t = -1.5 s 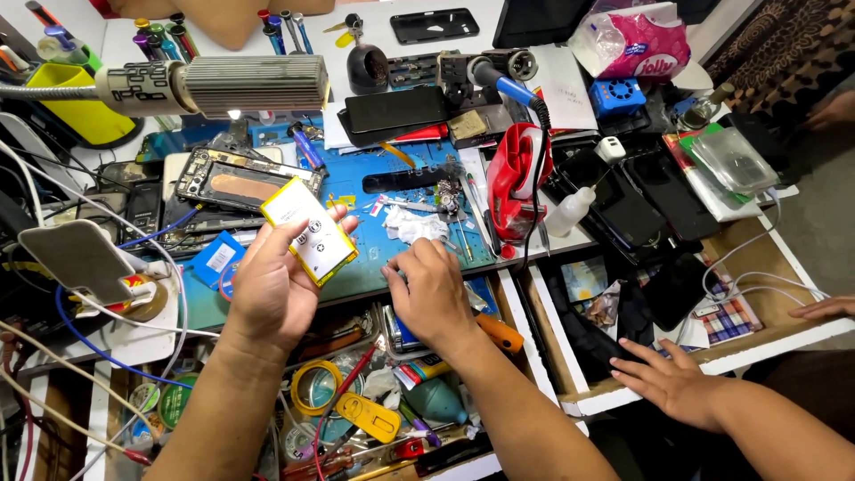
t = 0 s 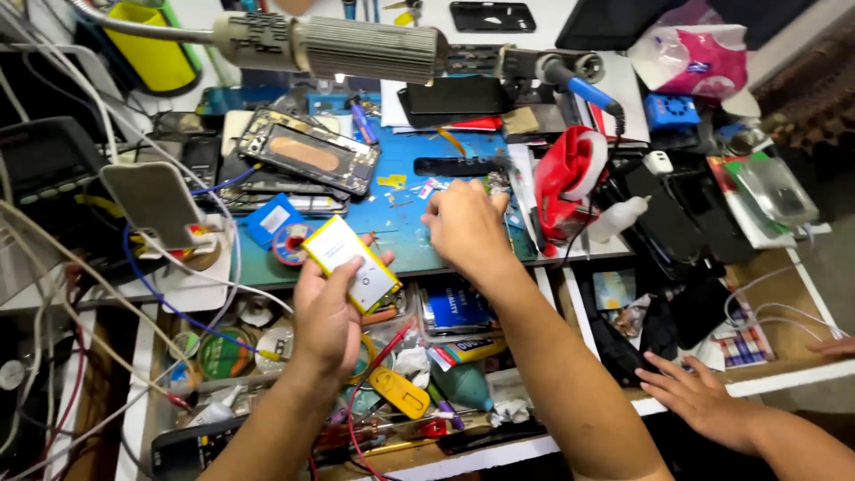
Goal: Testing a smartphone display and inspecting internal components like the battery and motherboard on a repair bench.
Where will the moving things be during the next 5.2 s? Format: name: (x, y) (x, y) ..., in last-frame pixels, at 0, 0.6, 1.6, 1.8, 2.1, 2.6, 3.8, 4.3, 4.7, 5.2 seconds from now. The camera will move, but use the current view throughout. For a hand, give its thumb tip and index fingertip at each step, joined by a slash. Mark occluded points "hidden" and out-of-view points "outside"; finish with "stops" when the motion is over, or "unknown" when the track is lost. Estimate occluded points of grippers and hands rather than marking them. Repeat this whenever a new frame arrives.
white phone battery with yellow edges: (350, 263) (324, 258) (355, 269) (380, 279) hidden hidden (409, 293) (406, 292) (404, 294) (408, 287)
black smartphone display with copper patch: (307, 151) (301, 151) (724, 250) (663, 242) (429, 283) (426, 285) (550, 287) (668, 260) (594, 260) (551, 261)
left hand: (359, 266)/(349, 241) (334, 258)/(296, 230) (357, 268)/(276, 239) (383, 284)/(336, 239) (411, 314)/(413, 304) (402, 294)/(379, 330) (412, 303)/(417, 270) (408, 298)/(409, 267) stops
right hand: (426, 219)/(430, 223) (325, 190)/(331, 132) (651, 290)/(740, 329) (601, 295)/(689, 320) (432, 324)/(488, 318) (461, 315)/(477, 282) (554, 335)/(583, 336) (647, 310)/(681, 314) (609, 299)/(658, 293) (675, 243)/(667, 222)

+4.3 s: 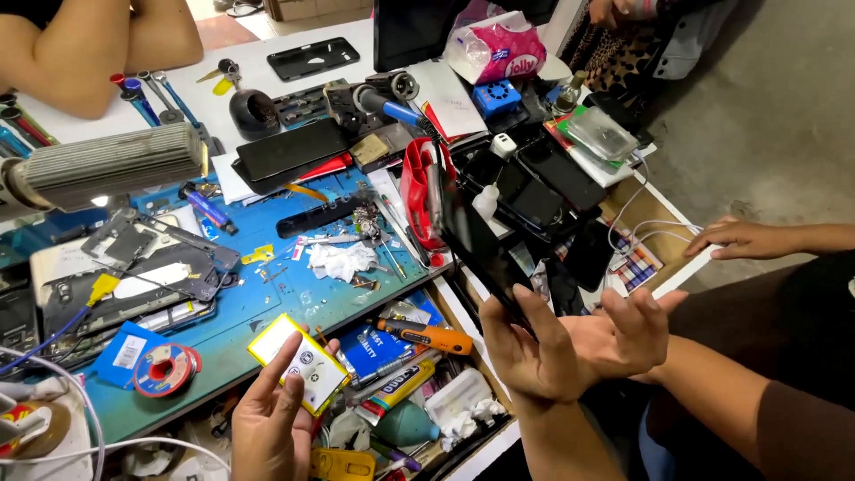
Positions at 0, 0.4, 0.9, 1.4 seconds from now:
black smartphone display with copper patch: (484, 257) (460, 261) (447, 265) (355, 308)
right hand: (496, 302)/(522, 295) (493, 287)/(525, 267) (540, 209)/(530, 191) (389, 317)/(401, 306)

